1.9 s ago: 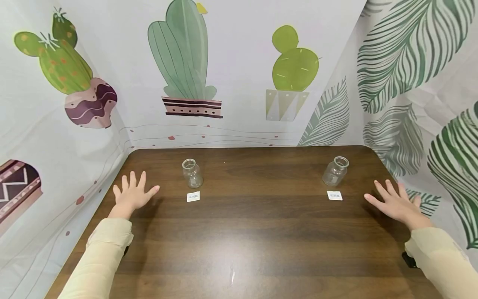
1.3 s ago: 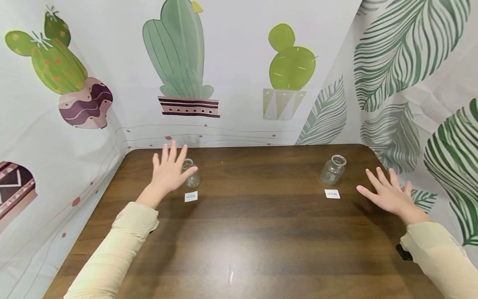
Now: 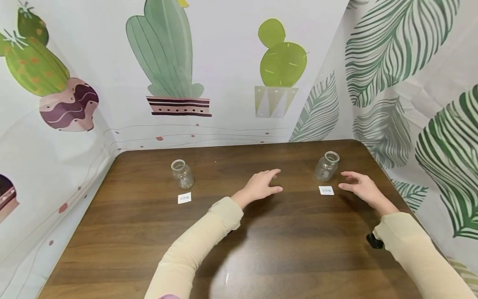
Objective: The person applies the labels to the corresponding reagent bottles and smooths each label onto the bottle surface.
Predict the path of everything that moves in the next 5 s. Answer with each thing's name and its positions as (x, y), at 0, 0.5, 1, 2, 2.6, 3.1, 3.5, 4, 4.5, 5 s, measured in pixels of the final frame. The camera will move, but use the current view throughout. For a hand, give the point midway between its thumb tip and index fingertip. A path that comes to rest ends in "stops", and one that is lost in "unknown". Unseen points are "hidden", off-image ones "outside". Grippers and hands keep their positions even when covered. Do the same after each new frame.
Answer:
clear glass reagent bottle: (327, 167) (327, 167) (327, 167) (326, 166) (322, 167) (312, 170) (303, 170) (299, 170) stops
white sticker label with writing: (326, 190) (326, 190) (326, 190) (326, 190) (319, 193) (306, 192) (300, 195) stops
left hand: (282, 180) (298, 181) (309, 184) (332, 208) (321, 212) (307, 211) (300, 215) (294, 203) (297, 196) (295, 197)
right hand: (343, 180) (336, 183) (334, 174) (330, 166) (327, 168) (316, 170) (308, 171) (307, 178) (303, 193) (302, 197)

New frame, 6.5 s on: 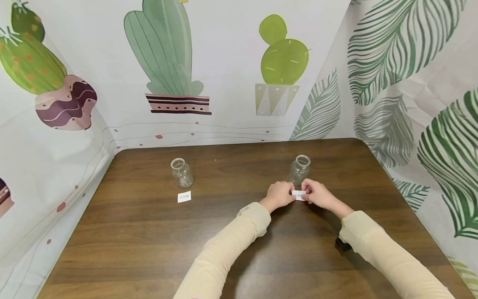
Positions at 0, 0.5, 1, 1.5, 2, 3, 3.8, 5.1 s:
left hand: (295, 196) (297, 189) (296, 184) (297, 185) (299, 186) (297, 184) (299, 187) (296, 189)
right hand: (305, 195) (307, 192) (307, 188) (303, 185) (303, 186) (302, 185) (305, 188) (301, 191)

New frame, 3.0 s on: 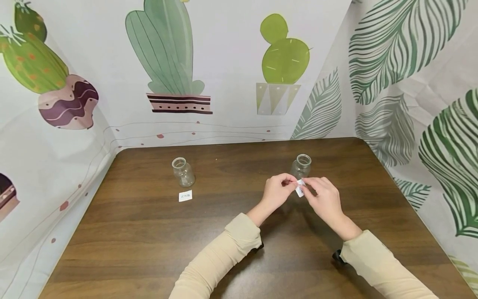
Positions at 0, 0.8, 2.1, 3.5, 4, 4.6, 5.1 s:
white sticker label with writing: (300, 189) (301, 191) (298, 189) (298, 187) (300, 189) (306, 190) (315, 187)
left hand: (298, 183) (300, 186) (297, 188) (294, 191) (291, 189) (291, 189) (298, 194)
right hand: (303, 184) (306, 187) (302, 190) (303, 191) (307, 192) (315, 192) (323, 187)

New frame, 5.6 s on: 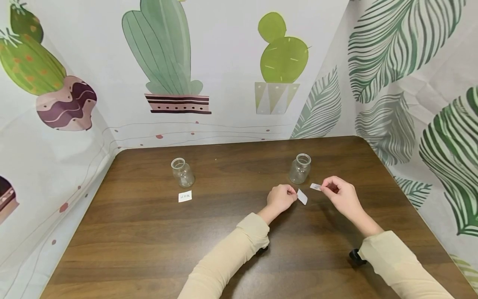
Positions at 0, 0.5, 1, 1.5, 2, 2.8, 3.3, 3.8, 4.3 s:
white sticker label with writing: (316, 187) (314, 188) (315, 188) (315, 189) (314, 189) (313, 189) (311, 191) (310, 193) (305, 188)
left hand: (297, 196) (296, 189) (296, 193) (297, 192) (298, 192) (299, 191) (307, 188) (309, 191) (301, 187)
right hand: (324, 188) (323, 187) (323, 189) (323, 189) (322, 190) (320, 189) (318, 190) (315, 190) (313, 189)

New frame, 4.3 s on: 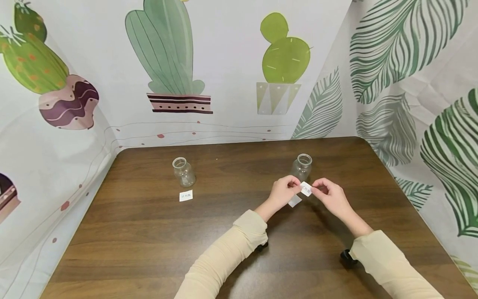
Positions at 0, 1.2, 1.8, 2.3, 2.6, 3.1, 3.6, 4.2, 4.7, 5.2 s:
white sticker label with writing: (306, 189) (303, 180) stops
left hand: (302, 187) (299, 181) (298, 179) (298, 178) (298, 177) (298, 177) (295, 175) (300, 167) (301, 169) (300, 172)
right hand: (314, 189) (311, 183) (310, 181) (311, 180) (310, 180) (310, 180) (312, 180) (309, 169) (307, 172) (309, 174)

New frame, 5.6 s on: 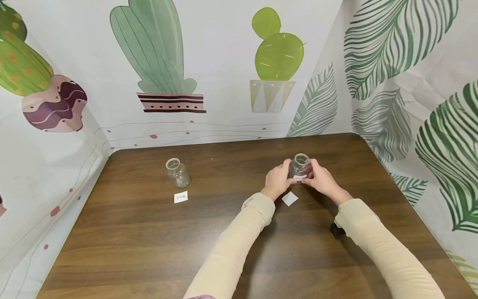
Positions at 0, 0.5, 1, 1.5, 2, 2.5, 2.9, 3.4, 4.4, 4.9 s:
left hand: (295, 171) (294, 169) (295, 170) (296, 171) (279, 158) (245, 158) (203, 174) (174, 190) (174, 197) (173, 198)
right hand: (306, 172) (306, 171) (306, 171) (303, 174) (315, 160) (284, 154) (240, 175) (205, 186) (182, 194) (182, 196)

